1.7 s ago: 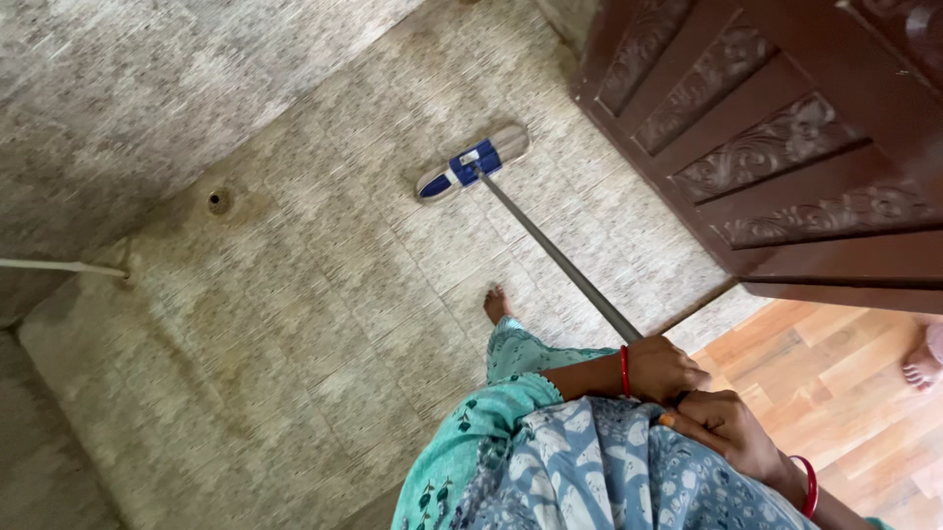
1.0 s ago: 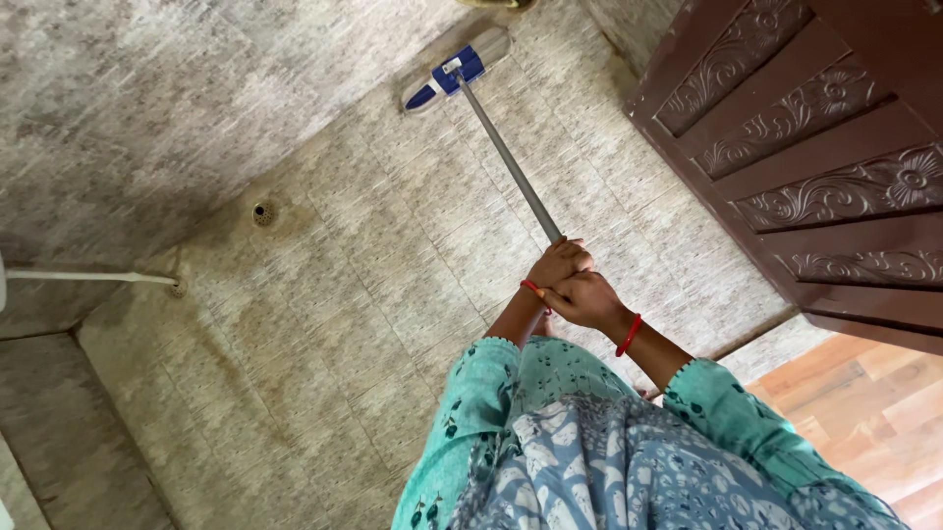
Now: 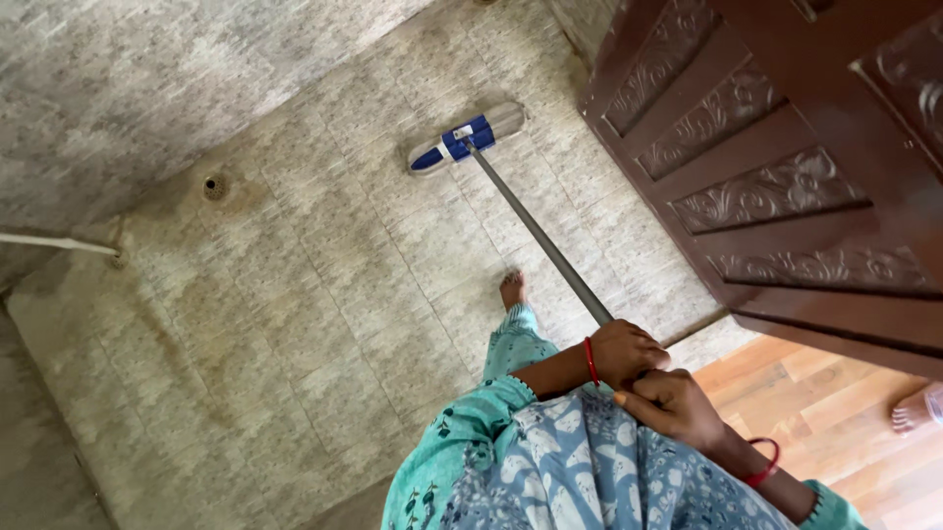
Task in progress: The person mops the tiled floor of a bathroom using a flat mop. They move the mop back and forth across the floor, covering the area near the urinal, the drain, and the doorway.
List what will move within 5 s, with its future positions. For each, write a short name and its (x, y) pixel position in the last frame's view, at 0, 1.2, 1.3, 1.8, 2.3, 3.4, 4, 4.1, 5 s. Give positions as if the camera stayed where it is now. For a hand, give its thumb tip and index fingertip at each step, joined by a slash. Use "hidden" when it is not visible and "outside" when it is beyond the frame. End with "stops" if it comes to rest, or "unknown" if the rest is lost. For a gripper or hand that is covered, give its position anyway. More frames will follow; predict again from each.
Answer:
flat mop with blue head and grey handle: (469, 141) (432, 196) (437, 227) (368, 183) (311, 116) (339, 246) (258, 190) (271, 197) (343, 297)
left hand: (648, 385)/(650, 368) (654, 354)/(650, 335) (684, 379)/(677, 352) (597, 353)/(601, 332) (509, 259)/(508, 247) (585, 377)/(580, 358) (475, 308)/(469, 294) (489, 315)/(484, 301) (602, 370)/(596, 353)
right hand: (621, 399)/(653, 413) (633, 367)/(653, 372) (672, 398)/(699, 399) (579, 368)/(611, 368) (471, 279)/(497, 274) (565, 403)/(595, 394) (442, 341)/(467, 331) (460, 350)/(486, 338) (586, 393)/(619, 386)

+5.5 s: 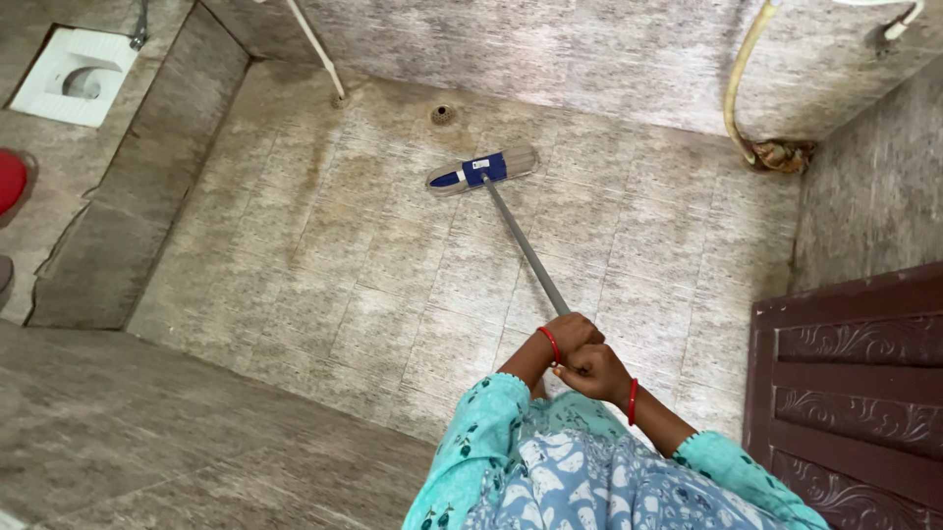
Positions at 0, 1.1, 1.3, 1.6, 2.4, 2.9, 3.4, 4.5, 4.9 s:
flat mop with blue head and grey handle: (483, 174) (501, 278) (471, 228) (452, 202) (480, 354) (427, 260) (438, 265) (402, 268) (366, 238)
left hand: (587, 361)/(590, 349) (700, 491)/(704, 468) (636, 428)/(636, 413) (597, 389)/(595, 377) (676, 525)/(672, 492) (600, 411)/(601, 395) (601, 410)/(599, 395) (602, 412)/(602, 400) (549, 366)/(543, 357)
right hand: (559, 372)/(585, 379) (693, 522)/outside (617, 451)/(642, 457) (572, 413)/(601, 414) outside (574, 457)/(608, 453) (583, 455)/(605, 453) (582, 455)/(612, 447) (523, 406)/(548, 397)

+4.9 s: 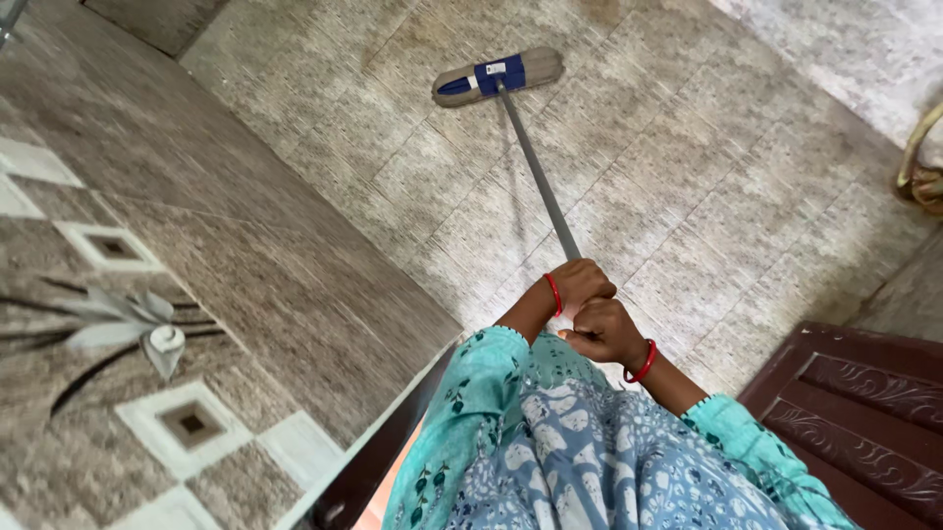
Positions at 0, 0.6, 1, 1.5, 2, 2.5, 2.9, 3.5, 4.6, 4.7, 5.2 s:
flat mop with blue head and grey handle: (500, 79) (497, 267) (489, 233) (462, 115) (494, 243) (523, 305) (471, 159) (492, 209) (490, 144) (492, 127) (553, 244)
left hand: (595, 312)/(595, 300) (657, 501)/(662, 476) (640, 476)/(654, 462) (582, 325)/(580, 317) (649, 452)/(648, 438) (673, 520)/(684, 506) (612, 377)/(610, 360) (649, 413)/(646, 396) (624, 368)/(626, 353) (614, 349)/(615, 333) (658, 468)/(665, 451)
right hand: (566, 335)/(596, 341) outside (635, 529)/outside (552, 357)/(579, 361) (624, 494)/(653, 497) outside (587, 408)/(615, 410) (624, 452)/(649, 456) (608, 381)/(637, 394) (598, 358)/(622, 372) (648, 489)/(677, 510)

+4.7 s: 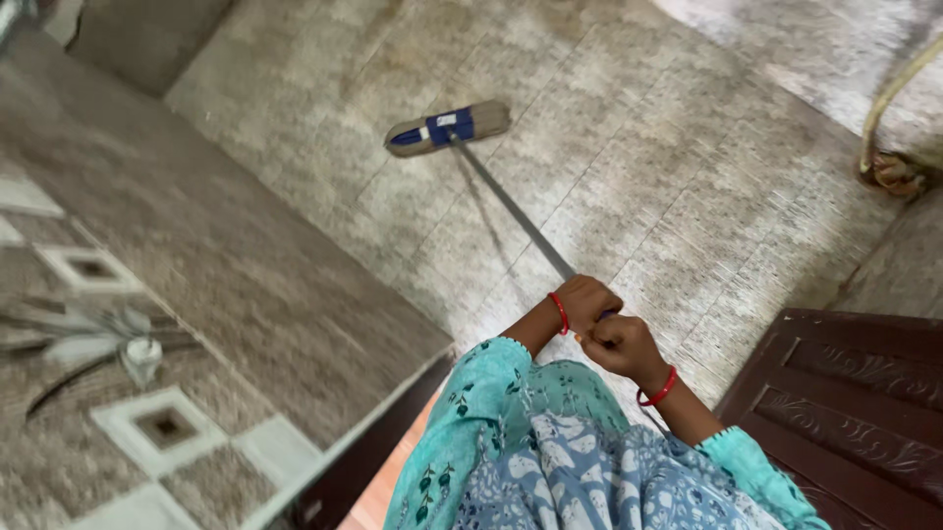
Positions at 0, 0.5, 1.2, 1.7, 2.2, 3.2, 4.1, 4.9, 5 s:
flat mop with blue head and grey handle: (451, 131) (523, 236) (566, 296) (539, 107) (572, 219) (610, 168) (609, 243) (622, 104) (619, 67)
left hand: (602, 332)/(602, 316) (662, 446)/(668, 428) outside (599, 346)/(604, 331) (654, 459)/(663, 441) (614, 456)/(636, 441) (658, 490)/(666, 473) (606, 371)/(619, 360) (605, 332)/(619, 320)
right hand: (583, 342)/(608, 353) (648, 467)/(680, 485) outside (574, 348)/(604, 366) (637, 477)/(666, 501) (608, 457)/(631, 487) (647, 527)/outside (584, 387)/(613, 405) (579, 343)/(600, 358)

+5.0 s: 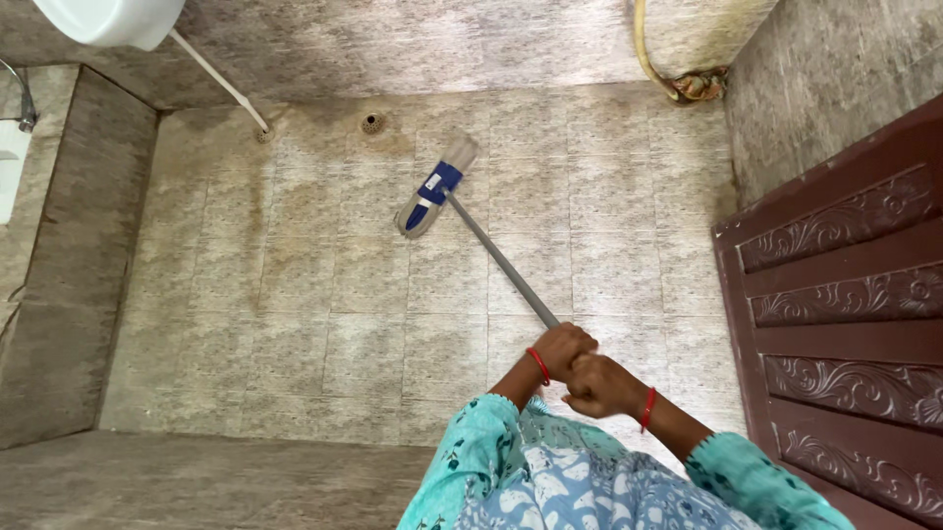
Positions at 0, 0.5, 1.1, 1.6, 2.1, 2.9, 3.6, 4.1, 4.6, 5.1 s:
flat mop with blue head and grey handle: (441, 187) (476, 243) (507, 279) (454, 174) (493, 251) (488, 221) (499, 238) (574, 310) (534, 167) (532, 168)
left hand: (587, 372)/(590, 354) (640, 435)/(638, 420) outside/(706, 520) (585, 357)/(588, 343) (669, 438)/(664, 426) (620, 451)/(629, 436) (689, 419)/(685, 402) outside (650, 393)/(655, 379) (652, 367)/(657, 355)
right hand: (568, 402)/(593, 401) (621, 473)/(650, 475) outside (553, 368)/(578, 375) (635, 463)/(666, 476) (597, 471)/(624, 477) (659, 438)/(691, 448) outside (633, 403)/(651, 411) (631, 380)/(649, 388)

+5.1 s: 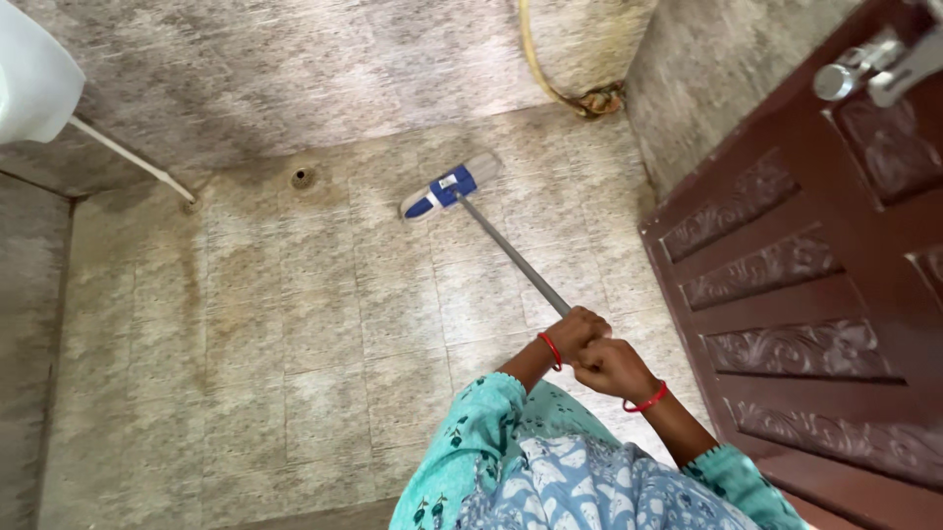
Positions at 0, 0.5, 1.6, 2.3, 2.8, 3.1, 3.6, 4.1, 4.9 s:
flat mop with blue head and grey handle: (454, 188) (542, 283) (492, 163) (541, 276) (495, 164) (499, 134) (524, 236) (540, 240) (480, 170)
left hand: (600, 353)/(603, 341) outside/(745, 510) (583, 346)/(584, 340) (694, 522)/(709, 496) (611, 372)/(626, 351) (588, 294)/(588, 286) (649, 415)/(647, 402) (681, 458)/(688, 441) (593, 356)/(590, 343)
right hand: (579, 367)/(596, 370) outside (557, 359)/(575, 367) outside (583, 377)/(606, 381) (560, 308)/(581, 315) (630, 434)/(663, 445) (682, 472)/(716, 489) (564, 367)/(592, 370)

